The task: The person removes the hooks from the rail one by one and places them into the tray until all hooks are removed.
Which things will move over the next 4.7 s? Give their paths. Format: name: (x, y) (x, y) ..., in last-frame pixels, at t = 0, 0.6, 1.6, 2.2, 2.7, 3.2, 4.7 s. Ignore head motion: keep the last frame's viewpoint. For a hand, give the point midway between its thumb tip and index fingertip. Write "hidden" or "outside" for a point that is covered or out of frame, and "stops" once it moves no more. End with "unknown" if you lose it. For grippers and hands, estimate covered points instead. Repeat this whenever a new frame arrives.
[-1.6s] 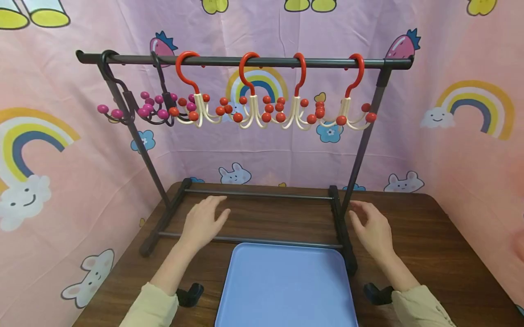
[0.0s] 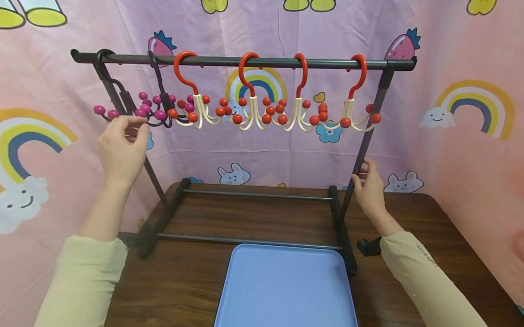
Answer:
black multi-prong hook with magenta balls: (124, 96) (124, 96) (126, 94) (125, 90) (119, 85) (111, 92) (125, 145)
left hand: (136, 121) (102, 84) (111, 70) (105, 62) (94, 58) (82, 62) (97, 119)

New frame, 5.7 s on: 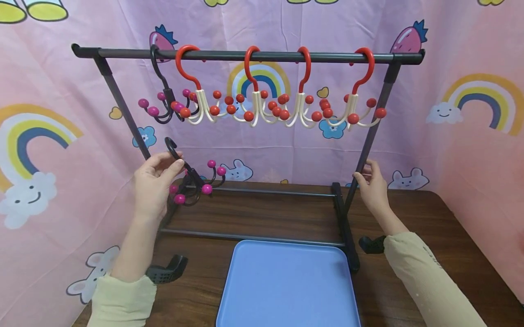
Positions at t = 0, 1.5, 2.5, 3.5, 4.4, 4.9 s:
black multi-prong hook with magenta balls: (192, 174) (268, 223) (306, 254) (326, 263) stops
left hand: (174, 157) (259, 210) (301, 243) (320, 260) (299, 242) (231, 188)

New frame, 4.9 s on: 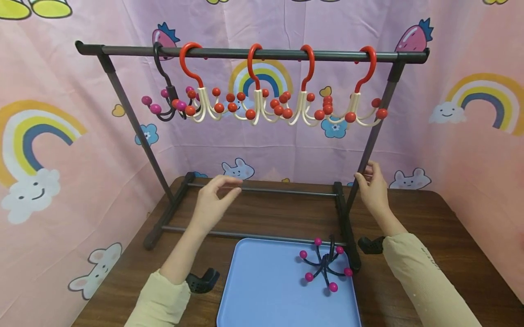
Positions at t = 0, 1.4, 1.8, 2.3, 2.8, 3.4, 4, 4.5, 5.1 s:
black multi-prong hook with magenta balls: (171, 91) (171, 91) (170, 90) (170, 90) (159, 85) (147, 81) (139, 92) (146, 110) (155, 133)
left hand: (233, 186) (149, 77) (154, 69) (157, 67) (143, 60) (126, 56) (117, 68) (120, 86) (132, 111)

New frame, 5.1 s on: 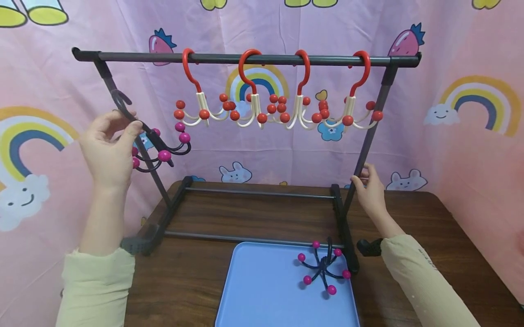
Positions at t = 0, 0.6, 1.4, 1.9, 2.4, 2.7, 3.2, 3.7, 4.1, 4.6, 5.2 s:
black multi-prong hook with magenta balls: (153, 137) (190, 159) (248, 205) (263, 226) (278, 242) (282, 247) (289, 255) (295, 261) stops
left hand: (130, 116) (173, 139) (235, 194) (255, 215) (269, 231) (273, 237) (281, 247) (287, 258) (288, 256) (266, 233) (225, 172)

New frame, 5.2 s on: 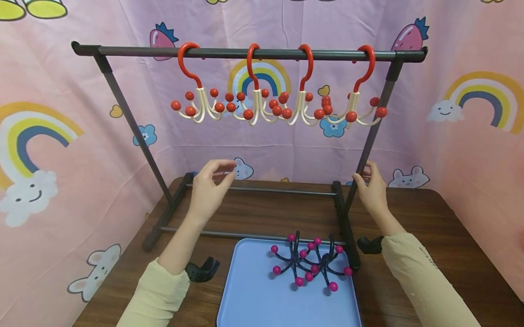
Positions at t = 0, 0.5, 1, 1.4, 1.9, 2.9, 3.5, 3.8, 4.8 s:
red and cream multi-prong hook: (201, 90) (201, 90) (201, 90) (201, 89) (196, 88) (185, 81) (188, 111) (197, 133) (229, 186)
left hand: (227, 169) (189, 115) (172, 71) (183, 71) (182, 69) (165, 57) (168, 94) (181, 117) (214, 176)

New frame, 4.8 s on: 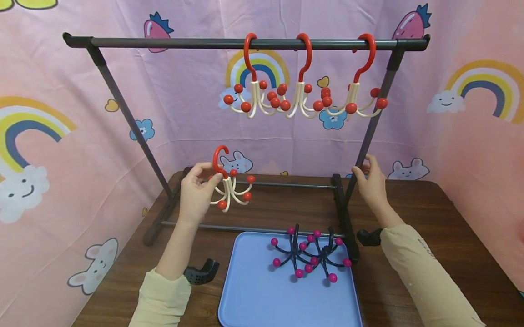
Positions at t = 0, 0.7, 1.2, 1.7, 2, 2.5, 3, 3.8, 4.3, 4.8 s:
red and cream multi-prong hook: (227, 181) (242, 206) (250, 222) (256, 234) (261, 241) (264, 247) stops
left hand: (212, 170) (230, 197) (239, 214) (246, 229) (250, 236) (254, 245) (250, 229) (240, 139) (234, 87) (237, 55)

